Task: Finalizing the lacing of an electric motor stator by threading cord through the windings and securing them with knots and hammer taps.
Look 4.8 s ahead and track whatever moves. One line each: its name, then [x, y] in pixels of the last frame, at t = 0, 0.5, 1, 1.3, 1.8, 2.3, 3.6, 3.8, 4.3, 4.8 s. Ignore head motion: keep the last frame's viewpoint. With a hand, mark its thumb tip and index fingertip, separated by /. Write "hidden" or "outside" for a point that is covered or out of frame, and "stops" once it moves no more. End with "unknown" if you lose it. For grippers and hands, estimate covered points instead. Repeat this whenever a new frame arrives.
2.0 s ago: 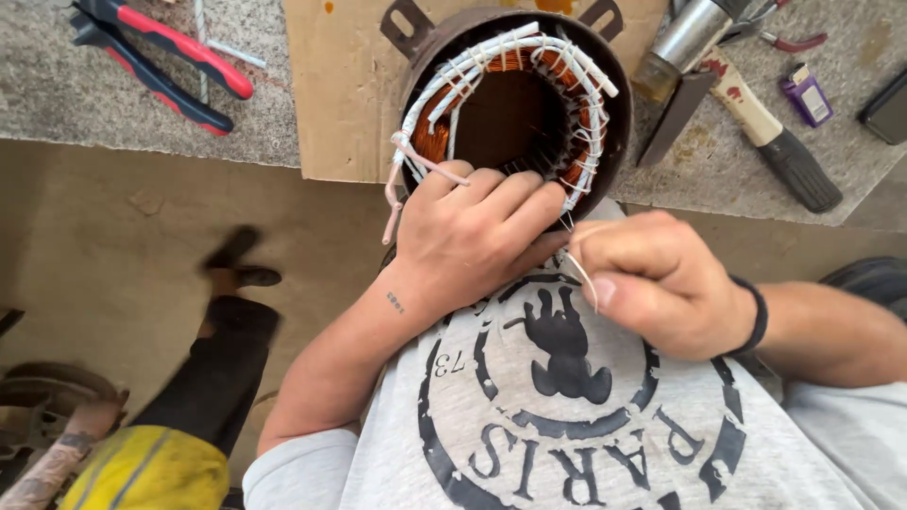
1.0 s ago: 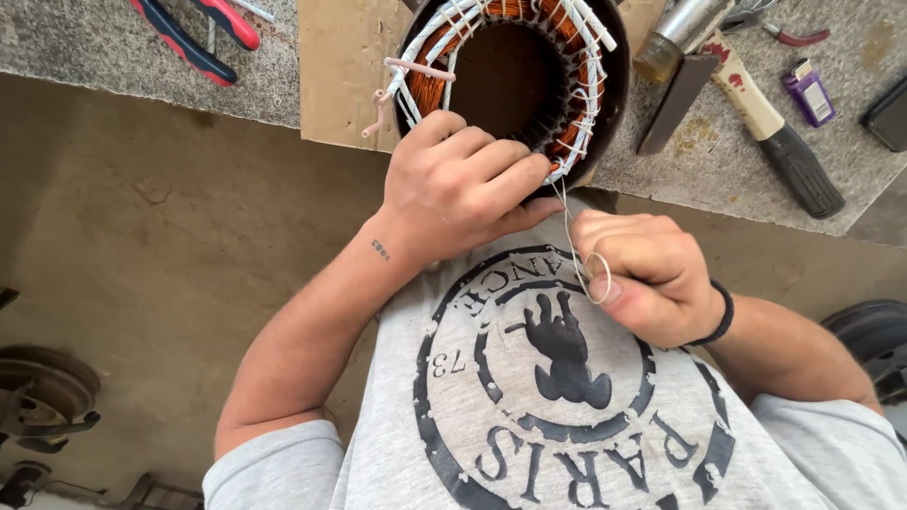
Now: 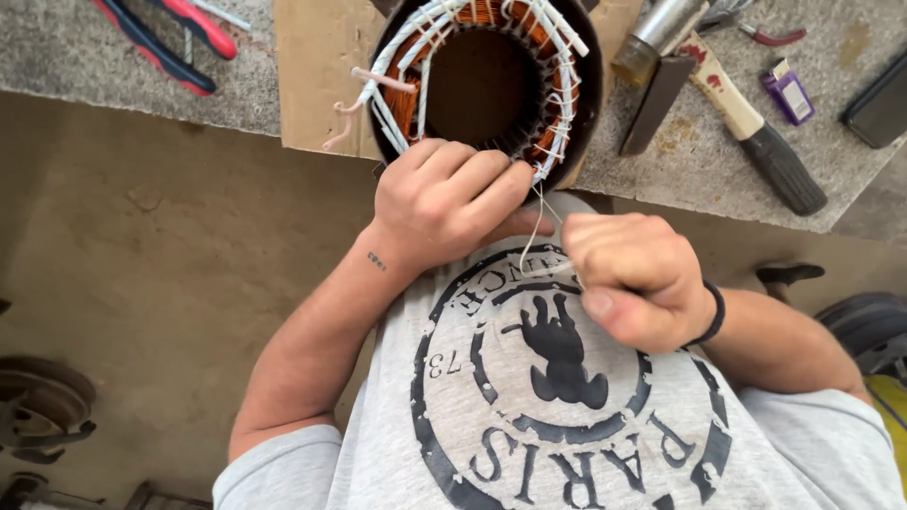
motor stator with copper windings: [485, 88] [486, 88] [465, 102] [456, 90] [456, 93] [457, 89] [476, 81] [482, 87] [492, 82] [501, 87]
white lacing cord: [530, 255] [516, 288] [530, 260] [510, 267] [530, 255] [524, 242] [530, 225] [534, 221] [584, 198] [582, 232]
left hand: [556, 228]/[512, 179] [539, 205]/[521, 173] [515, 222]/[511, 183] [505, 207]/[505, 185] [505, 199]/[508, 183] [504, 187]/[507, 183] [518, 206]/[514, 178] [527, 209]/[516, 181] [536, 206]/[524, 176] [544, 201]/[531, 179]
right hand: [585, 297]/[619, 306] [564, 337]/[616, 331] [699, 254]/[717, 207] [529, 180]/[556, 183] [557, 177]/[558, 188] [570, 184]/[568, 181] [562, 213]/[566, 199] [548, 201]/[568, 186] [629, 215]/[586, 219] [650, 287]/[565, 255]

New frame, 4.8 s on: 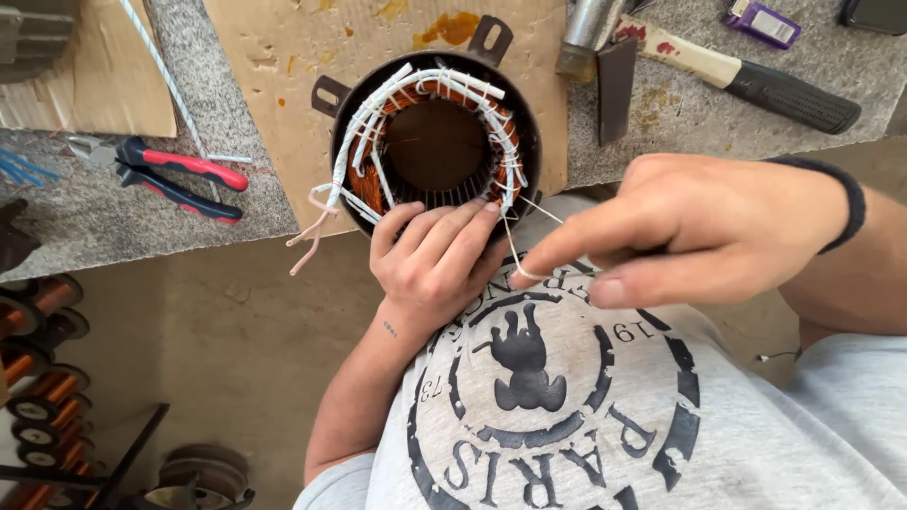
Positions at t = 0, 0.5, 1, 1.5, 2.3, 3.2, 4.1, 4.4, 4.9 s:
motor stator with copper windings: [434, 150] [447, 151] [410, 154] [369, 136] [387, 101] [415, 109] [391, 104] [386, 131] [397, 147]
white lacing cord: [519, 264] [561, 296] [556, 250] [532, 261] [469, 244] [487, 243] [479, 236] [516, 195] [511, 234]
left hand: [509, 228]/[495, 211] [524, 275]/[527, 232] [522, 220]/[470, 236] [517, 193]/[473, 207] [452, 306]/[416, 313] [392, 266]/[384, 290] [466, 239]/[430, 262] [504, 206]/[475, 225] [504, 234]/[467, 253]
right hand: [596, 294]/[520, 282] [621, 311]/[557, 315] [482, 178]/[391, 56] [450, 125]/[367, 53] [481, 147]/[446, 18] [518, 130]/[485, 68] [446, 196]/[439, 189] [468, 182]/[491, 194] [468, 205]/[465, 195]

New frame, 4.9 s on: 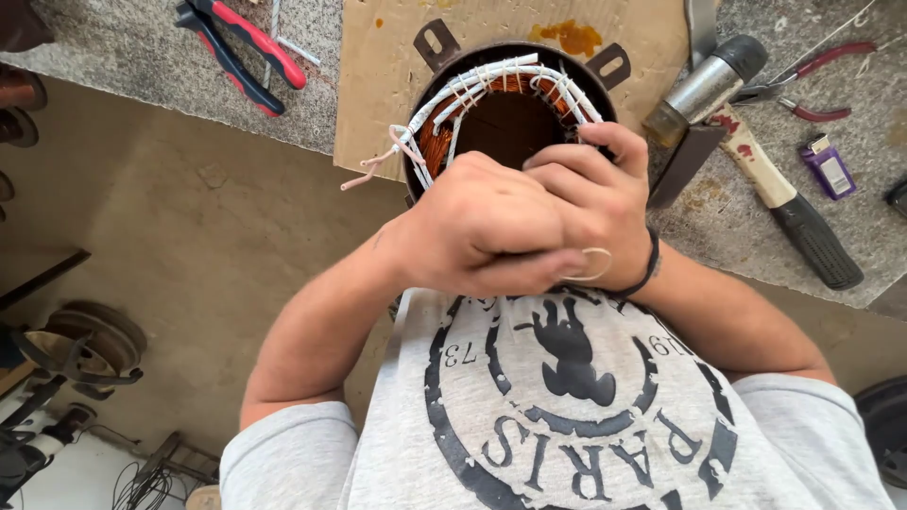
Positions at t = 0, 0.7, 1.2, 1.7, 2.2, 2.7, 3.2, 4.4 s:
motor stator with copper windings: [510, 127] [504, 188] [486, 214] [476, 214] [448, 182] [471, 106] [460, 92] [467, 136]
white lacing cord: [602, 265] [614, 369] [547, 311] [611, 299] [575, 314] [541, 318] [512, 251] [516, 254]
left hand: [588, 260]/[531, 259] [615, 395]/[570, 354] [502, 256]/[508, 214] [518, 272]/[512, 215] [487, 253]/[485, 188] [495, 203]/[512, 184] [487, 200]/[506, 189] [499, 215]/[511, 197]
right hand: [539, 211]/[528, 197] [543, 249]/[521, 233] [573, 256]/[548, 251] [553, 258]/[554, 279] [519, 279]/[554, 304] [515, 326]/[529, 301] [522, 187]/[542, 181] [558, 206]/[549, 201]

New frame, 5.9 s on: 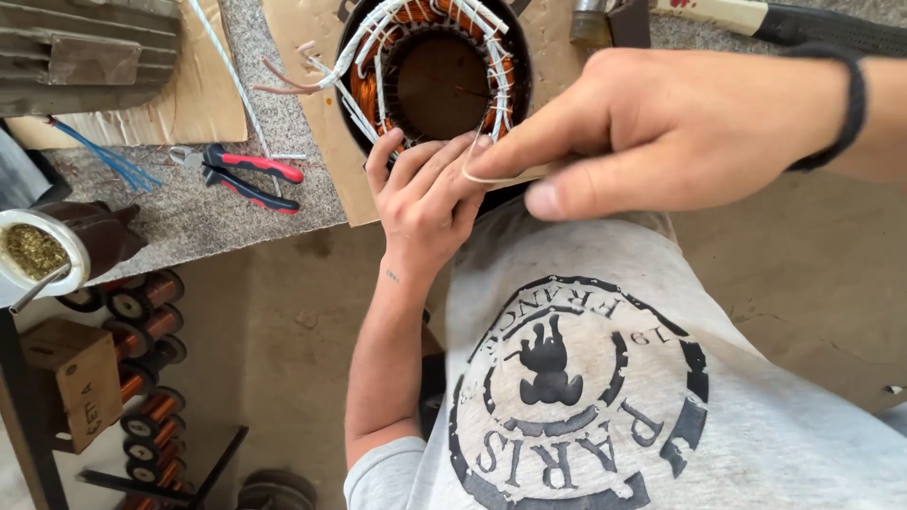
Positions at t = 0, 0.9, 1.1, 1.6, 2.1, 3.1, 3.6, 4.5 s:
motor stator with copper windings: [437, 79] [412, 81] [405, 92] [441, 100] [438, 80] stops
white lacing cord: [485, 177] outside outside outside [424, 108] [403, 69] outside [410, 105]
flat dark brown bar: [629, 25] [629, 25] [629, 25] [629, 25] [629, 25] [453, 152] [467, 153] hidden
left hand: [479, 162]/[485, 144] [459, 51]/[434, 95] [476, 15]/[446, 60] [471, 6]/[437, 56] [399, 35]/[394, 83] [325, 22]/[356, 73] [340, 21]/[365, 71] [383, 42]/[391, 89]
right hand: [544, 202]/[462, 178] [469, 32]/outside [437, 113]/outside [462, 45]/[456, 30] [598, 56]/outside [528, 152]/[519, 149] [500, 152]/[493, 146] [539, 82]/[543, 117]

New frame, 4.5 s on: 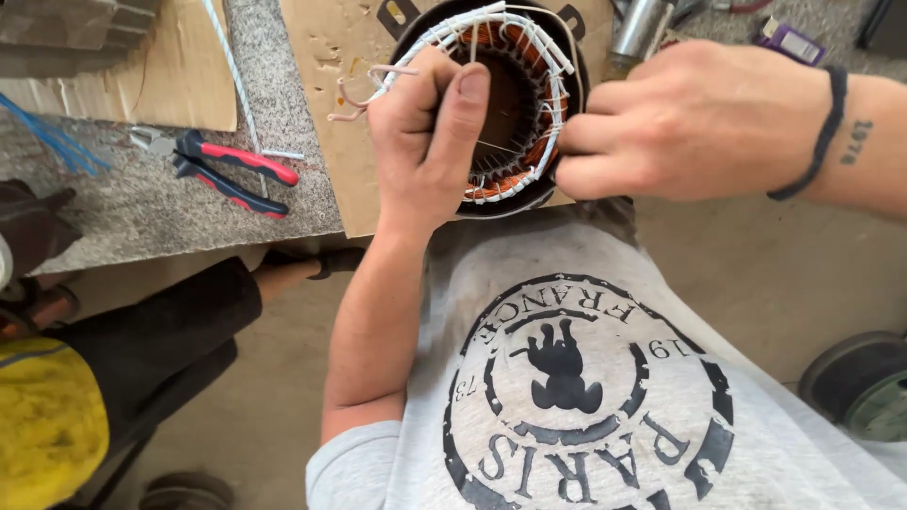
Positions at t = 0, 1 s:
white lacing cord: [490, 144] [510, 158]

